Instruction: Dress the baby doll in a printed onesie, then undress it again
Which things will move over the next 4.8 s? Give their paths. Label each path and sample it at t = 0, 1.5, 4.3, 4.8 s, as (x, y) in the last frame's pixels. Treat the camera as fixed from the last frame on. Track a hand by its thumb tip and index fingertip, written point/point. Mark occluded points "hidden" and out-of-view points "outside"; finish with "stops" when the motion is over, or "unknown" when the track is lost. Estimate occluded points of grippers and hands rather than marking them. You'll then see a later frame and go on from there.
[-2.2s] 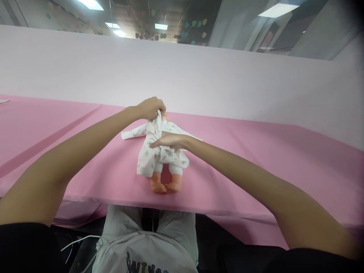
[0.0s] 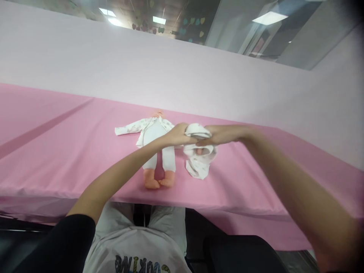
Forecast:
white printed baby pants: (199, 152) (170, 159) (145, 167) (150, 166)
left hand: (197, 142)/(197, 139) (154, 159)/(152, 151) (145, 147)/(145, 146) (147, 152)/(147, 142)
right hand: (196, 151)/(192, 148) (173, 166)/(170, 160) (153, 154)/(150, 152) (153, 148)/(151, 147)

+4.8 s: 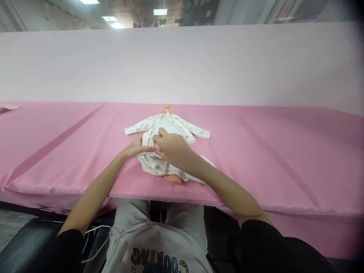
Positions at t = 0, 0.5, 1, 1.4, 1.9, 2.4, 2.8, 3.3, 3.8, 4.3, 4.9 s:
white printed baby pants: (159, 163) (158, 167) (175, 161) (174, 158) (174, 158) (177, 162) (176, 164) (177, 160) (176, 159) (174, 158) (173, 158)
left hand: (155, 149)/(155, 140) (149, 149)/(148, 143) (170, 157)/(176, 147) (179, 153)/(173, 152) (169, 138)/(174, 135) (173, 146)/(179, 139) (171, 142)/(174, 143) (169, 140)/(174, 133) (174, 145)/(174, 141) (170, 137)/(173, 133) (164, 138)/(171, 128)
right hand: (160, 144)/(158, 144) (157, 157)/(150, 160) (175, 169)/(173, 155) (179, 147)/(177, 142) (171, 157)/(168, 151) (180, 145)/(181, 144) (174, 157)/(170, 147) (184, 146)/(175, 134) (174, 142)/(171, 136) (174, 141)/(173, 133) (174, 142)/(172, 133)

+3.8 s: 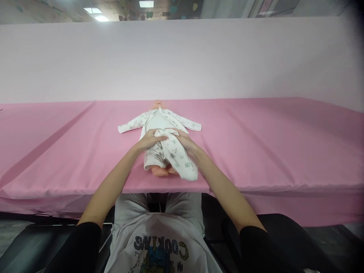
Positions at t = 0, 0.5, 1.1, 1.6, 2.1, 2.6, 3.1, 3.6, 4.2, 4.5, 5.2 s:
white printed baby pants: (171, 152) (169, 151) (168, 152) (168, 153) (170, 151) (165, 150) stops
left hand: (168, 138)/(168, 135) (164, 131)/(166, 127) (158, 133)/(164, 123) (162, 132)/(159, 120) (170, 141)/(170, 126) (168, 136)/(169, 127) (165, 137)/(168, 127) (165, 136)/(165, 123) (165, 138)/(164, 122) (166, 135)/(168, 125) (164, 136)/(167, 128)
right hand: (168, 136)/(165, 130) (168, 135)/(166, 128) (168, 136)/(166, 128) (169, 134)/(165, 128) (171, 130)/(170, 124) (169, 131)/(168, 123) (169, 135)/(167, 123) (167, 140)/(163, 127) (169, 140)/(165, 129) (167, 139)/(167, 128) (168, 142)/(162, 129)

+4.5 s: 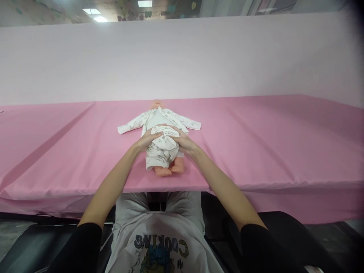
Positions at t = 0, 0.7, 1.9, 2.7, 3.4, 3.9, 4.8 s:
left hand: (165, 134)/(167, 124) (163, 136)/(166, 128) (168, 137)/(165, 139) (165, 150)/(172, 141) (165, 141)/(168, 129) (163, 138)/(169, 127) (161, 137)/(167, 127)
right hand: (166, 138)/(166, 127) (166, 141)/(161, 128) (180, 157)/(183, 145) (175, 132)/(171, 126) (169, 140)/(169, 135) (167, 140)/(170, 134) (175, 140)/(173, 136)

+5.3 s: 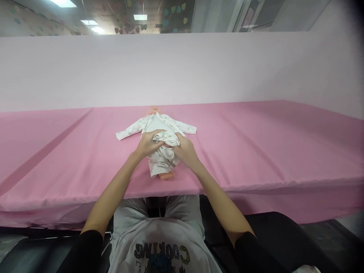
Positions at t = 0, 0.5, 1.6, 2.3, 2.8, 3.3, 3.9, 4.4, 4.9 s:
white printed baby pants: (164, 152) (165, 153) (168, 154) (170, 153) (170, 155) (171, 156) (170, 152) (168, 152) (167, 146)
left hand: (160, 141)/(166, 131) (162, 144)/(167, 128) (164, 148)/(169, 130) (167, 146)/(169, 138) (166, 147)/(164, 144) (169, 149)/(168, 145) (173, 135)/(168, 139) (147, 142)/(143, 143) (149, 134)/(148, 135)
right hand: (174, 144)/(170, 141) (174, 144)/(168, 142) (173, 146)/(171, 136) (181, 137)/(174, 138) (181, 144)/(178, 144) (187, 153)/(179, 154) (180, 132)/(184, 133) (176, 136)/(178, 136) (173, 128)/(178, 133)

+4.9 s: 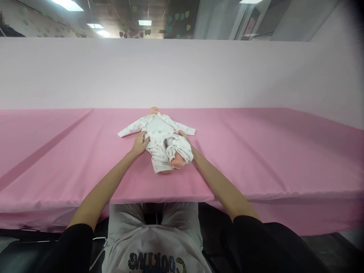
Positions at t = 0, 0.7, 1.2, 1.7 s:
left hand: (149, 138)/(148, 138) (147, 130)/(144, 133) (147, 127)/(144, 128) unknown
right hand: (173, 133)/(178, 138) (170, 129)/(176, 133) (171, 127)/(174, 131) (172, 139)/(170, 134)

